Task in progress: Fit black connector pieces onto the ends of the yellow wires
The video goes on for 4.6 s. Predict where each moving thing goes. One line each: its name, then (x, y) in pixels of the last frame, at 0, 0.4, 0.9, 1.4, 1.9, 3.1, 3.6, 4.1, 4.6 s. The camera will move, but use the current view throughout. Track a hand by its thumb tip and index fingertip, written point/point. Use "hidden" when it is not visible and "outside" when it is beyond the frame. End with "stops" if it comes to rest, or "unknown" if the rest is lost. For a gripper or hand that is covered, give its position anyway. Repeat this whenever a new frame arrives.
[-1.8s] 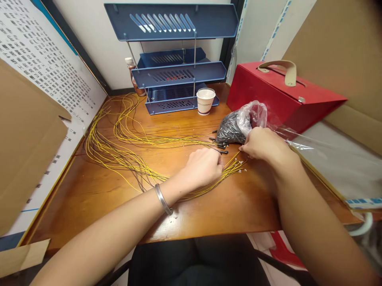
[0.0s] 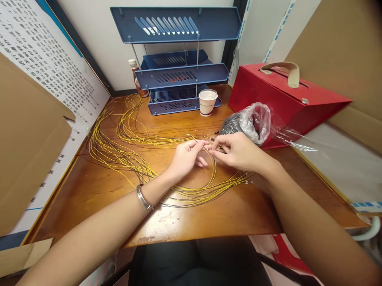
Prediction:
yellow and black wire strand: (210, 153) (206, 155) (207, 154) (203, 150) (209, 144) (205, 144) (211, 142) (205, 144) (206, 142)
left hand: (207, 140)/(210, 145) (199, 136)/(202, 138) (200, 134)/(205, 140) (196, 132)/(202, 138) (209, 145)/(207, 159) (205, 145)/(200, 159) (205, 146)/(202, 159) stops
right hand: (213, 152)/(214, 155) (235, 168)/(241, 171) (223, 189)/(220, 180) (198, 159)/(203, 165) (206, 134)/(204, 144) (203, 139)/(197, 142) (216, 124)/(212, 127) (201, 139)/(205, 148) (206, 133)/(207, 140)

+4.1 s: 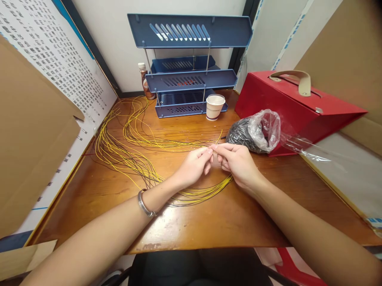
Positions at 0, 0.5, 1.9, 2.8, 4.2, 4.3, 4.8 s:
yellow and black wire strand: (214, 149) (215, 147) (217, 143) (213, 148) (214, 148) (213, 149) (222, 138)
right hand: (211, 144)/(213, 153) (216, 139)/(216, 145) (219, 135)/(217, 142) (210, 145)/(213, 155) (211, 144)/(218, 153) (210, 147)/(216, 156) (228, 129)/(230, 138)

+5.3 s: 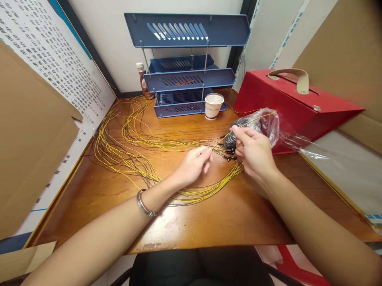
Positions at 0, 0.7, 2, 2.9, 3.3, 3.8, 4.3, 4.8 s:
yellow and black wire strand: (222, 139) (222, 139) (220, 137) (213, 144) stops
left hand: (214, 148)/(211, 161) (213, 147)/(211, 161) (204, 142)/(204, 143) (209, 145)/(210, 147) (210, 146)/(210, 148) (209, 145)/(208, 147) stops
right hand: (230, 126)/(234, 135) (222, 131)/(223, 140) (227, 130)/(223, 136) (212, 144)/(214, 151) (211, 146)/(212, 152) (210, 147)/(212, 153) (209, 150)/(214, 154) (210, 150)/(216, 156)

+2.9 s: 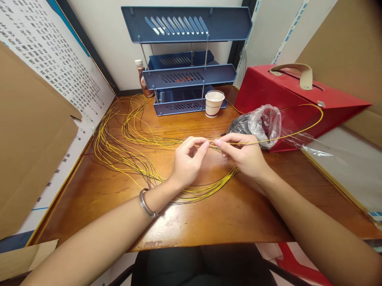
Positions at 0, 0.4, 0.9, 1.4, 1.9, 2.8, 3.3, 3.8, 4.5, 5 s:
left hand: (209, 143)/(210, 145) (210, 144)/(210, 146) (210, 143)/(209, 145) (210, 144)/(209, 145) (208, 142)/(209, 143) (210, 142)/(208, 144) (207, 139)/(208, 142) (213, 145)/(214, 148) (213, 142)/(211, 150) (210, 142)/(209, 158)

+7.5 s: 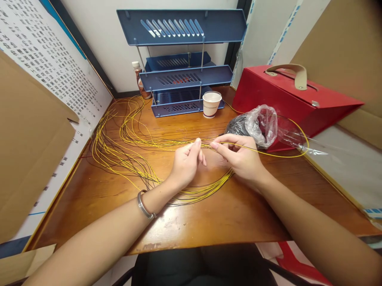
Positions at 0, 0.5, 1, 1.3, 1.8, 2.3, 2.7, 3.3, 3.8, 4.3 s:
yellow and black wire strand: (211, 144) (210, 143) (212, 148) (210, 155) (214, 156) (213, 158) (213, 159) (215, 160) (214, 159) (219, 161)
clear plastic bag of black connectors: (252, 127) (252, 127) (257, 129) (249, 132) (249, 133) (249, 133) (249, 134) (250, 133) stops
left hand: (201, 137)/(202, 161) (209, 144)/(208, 156) (251, 122)/(255, 126) (247, 126)/(249, 127) (248, 130)/(255, 124) (247, 129)/(248, 126) (248, 128)/(249, 129) (248, 129)/(248, 127) (249, 126)/(253, 126) (255, 132)/(257, 130)
right hand: (210, 146)/(212, 148) (208, 146)/(210, 150) (205, 153)/(208, 155) (203, 160)/(204, 163) (205, 159)/(205, 161) (205, 159)/(203, 160) (203, 159)/(204, 160) (203, 160)/(202, 159) (204, 161)/(203, 159) (205, 160)/(201, 154)

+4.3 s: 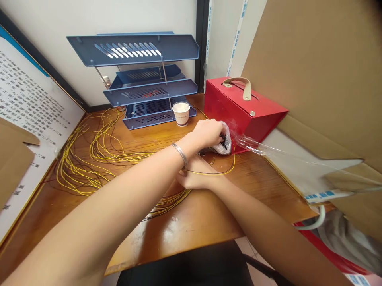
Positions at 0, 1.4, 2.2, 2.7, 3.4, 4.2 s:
yellow and black wire strand: (186, 170) (181, 171) (179, 169) (180, 155) (177, 156) (174, 156)
left hand: (219, 138)/(222, 136) (213, 135)/(217, 134) (212, 132)/(213, 131) (173, 160)/(175, 155) (174, 162)/(178, 166) (169, 160)/(173, 159)
right hand: (172, 171)/(169, 165) (172, 173)/(171, 172) (177, 169)/(176, 170) (180, 156)/(181, 159) (175, 157)/(177, 162) (172, 156)/(175, 161)

